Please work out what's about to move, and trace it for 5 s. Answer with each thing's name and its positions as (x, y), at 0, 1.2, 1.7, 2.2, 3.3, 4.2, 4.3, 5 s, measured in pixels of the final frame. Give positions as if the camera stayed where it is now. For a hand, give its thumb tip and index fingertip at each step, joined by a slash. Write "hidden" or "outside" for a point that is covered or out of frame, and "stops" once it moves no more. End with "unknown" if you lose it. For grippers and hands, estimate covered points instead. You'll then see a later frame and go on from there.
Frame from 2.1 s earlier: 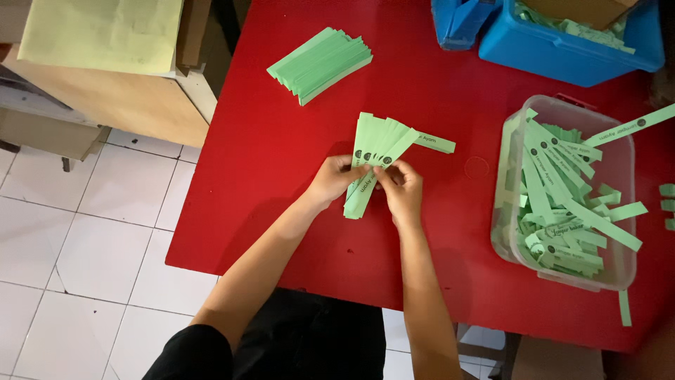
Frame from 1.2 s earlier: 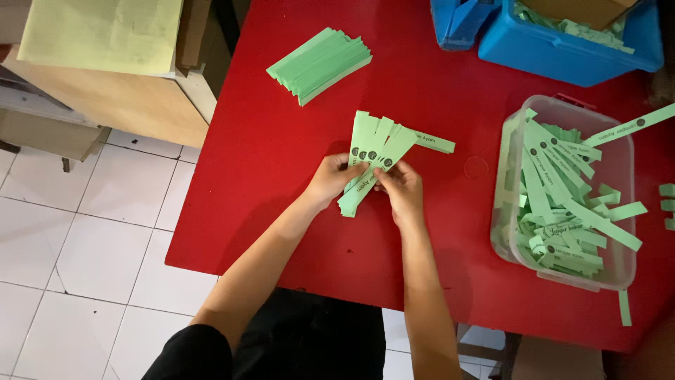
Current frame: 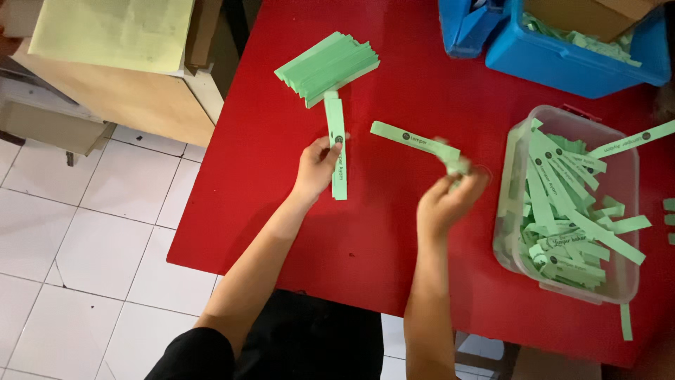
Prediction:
bunch of green paper labels: (336, 145) (334, 145) (351, 152) (366, 161) (369, 161) stops
small stack of green paper labels: (454, 161) (406, 162) (405, 160) (409, 164) stops
left hand: (342, 144)/(346, 140) (334, 141)/(336, 137) (350, 150)/(352, 144) (371, 159)/(368, 155) (378, 166)/(375, 155) (380, 169)/(376, 159) (380, 168)/(375, 158) (373, 166)/(373, 156)
right hand: (456, 173)/(466, 162) (410, 166)/(401, 153) (409, 160)/(407, 146) (365, 176)/(384, 167) (391, 167)/(395, 167) (376, 171)/(382, 165) (374, 170)/(382, 164) (387, 171)/(394, 170)

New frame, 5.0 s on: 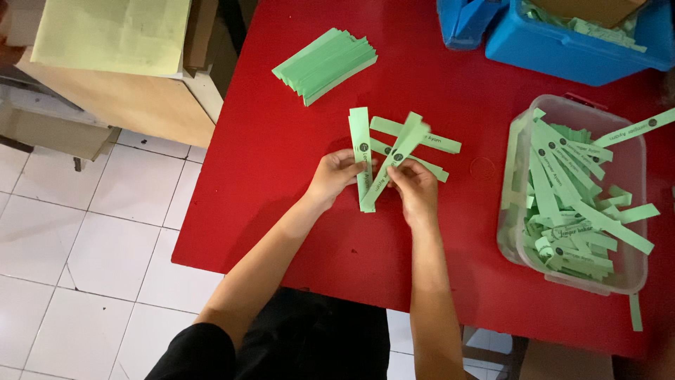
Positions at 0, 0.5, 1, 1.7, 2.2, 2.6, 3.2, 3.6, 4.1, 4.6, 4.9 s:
bunch of green paper labels: (371, 160) (370, 160) (372, 162) (373, 161) (373, 161) (374, 161) (371, 160) (373, 161) (373, 161) (369, 161) (358, 156)
right hand: (386, 168)/(394, 167) (376, 171)/(380, 166) (371, 168)/(378, 160) (379, 165)/(383, 161) (372, 168)/(376, 165) (370, 169)/(377, 164) (381, 171)/(387, 165) (372, 170)/(378, 166) (373, 170)/(379, 167) (373, 169)/(376, 169) (389, 164)/(396, 157)

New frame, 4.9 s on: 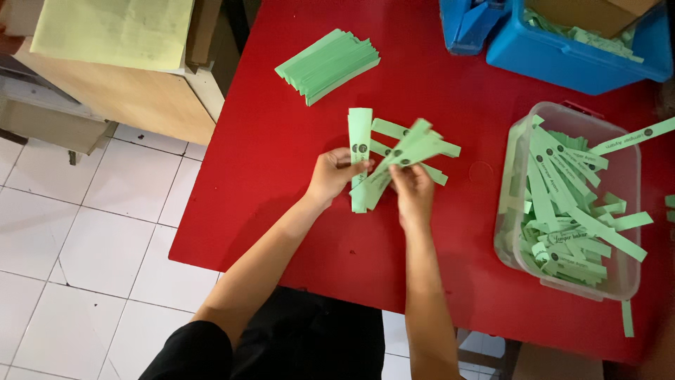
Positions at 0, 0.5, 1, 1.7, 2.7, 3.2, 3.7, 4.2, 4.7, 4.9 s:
bunch of green paper labels: (360, 157) (342, 144) (337, 142) (338, 142) (337, 143) (339, 143) (359, 156) (372, 162) stops
small stack of green paper labels: (395, 161) (393, 157) (389, 169) (387, 173) stops
left hand: (375, 163)/(370, 154) (356, 146)/(351, 141) (348, 143)/(344, 138) (349, 142)/(346, 137) (348, 142)/(345, 137) (348, 143)/(346, 138) (371, 159)/(368, 152) (371, 166)/(377, 161) stops
right hand: (390, 166)/(397, 159) (407, 175)/(403, 160) (389, 173)/(387, 163) (392, 174)/(392, 168) (384, 177)/(396, 158) (381, 178)/(389, 166) (373, 169)/(381, 151) (373, 170)/(388, 155) (380, 166)/(387, 164) (385, 166)/(389, 166)

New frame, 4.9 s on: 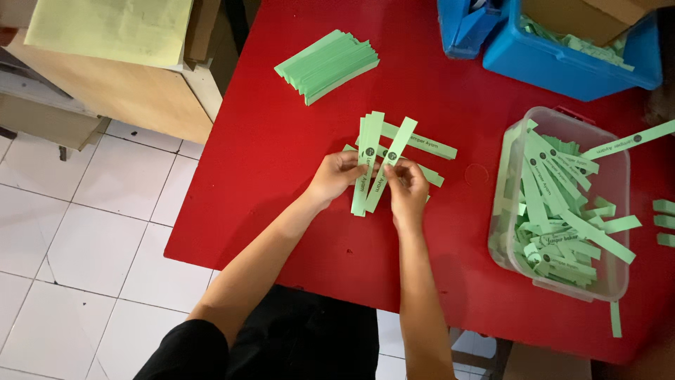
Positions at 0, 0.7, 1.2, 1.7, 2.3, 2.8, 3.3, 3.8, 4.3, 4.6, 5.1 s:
left hand: (372, 167)/(376, 158) (370, 168)/(368, 160) (372, 164)/(374, 158) (374, 163)/(370, 154) (360, 164)/(359, 163) (369, 162)/(370, 153) (374, 167)/(372, 155) (365, 158)/(367, 150) (372, 164)/(371, 153) stops
right hand: (383, 166)/(388, 166) (370, 170)/(377, 166) (372, 168)/(376, 165) (376, 168)/(379, 166) (372, 170)/(374, 169) (379, 170)/(380, 171) (375, 171)/(377, 166) (383, 167)/(386, 164) (374, 170)/(378, 164) (370, 171)/(375, 165) (368, 168)/(371, 164)

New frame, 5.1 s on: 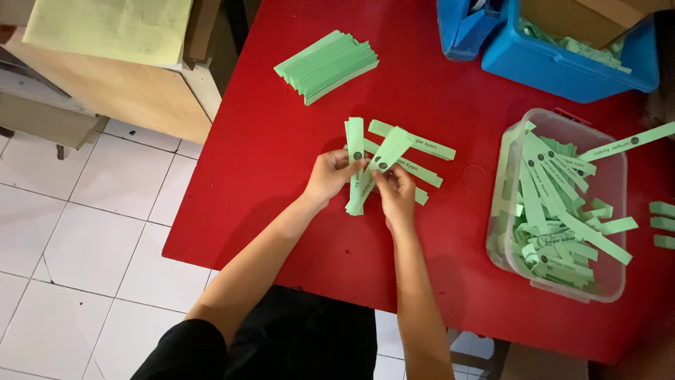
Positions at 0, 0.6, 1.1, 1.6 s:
left hand: (371, 159)/(370, 155) (372, 164)/(369, 153) (365, 162)/(366, 155) (357, 165)/(357, 160)

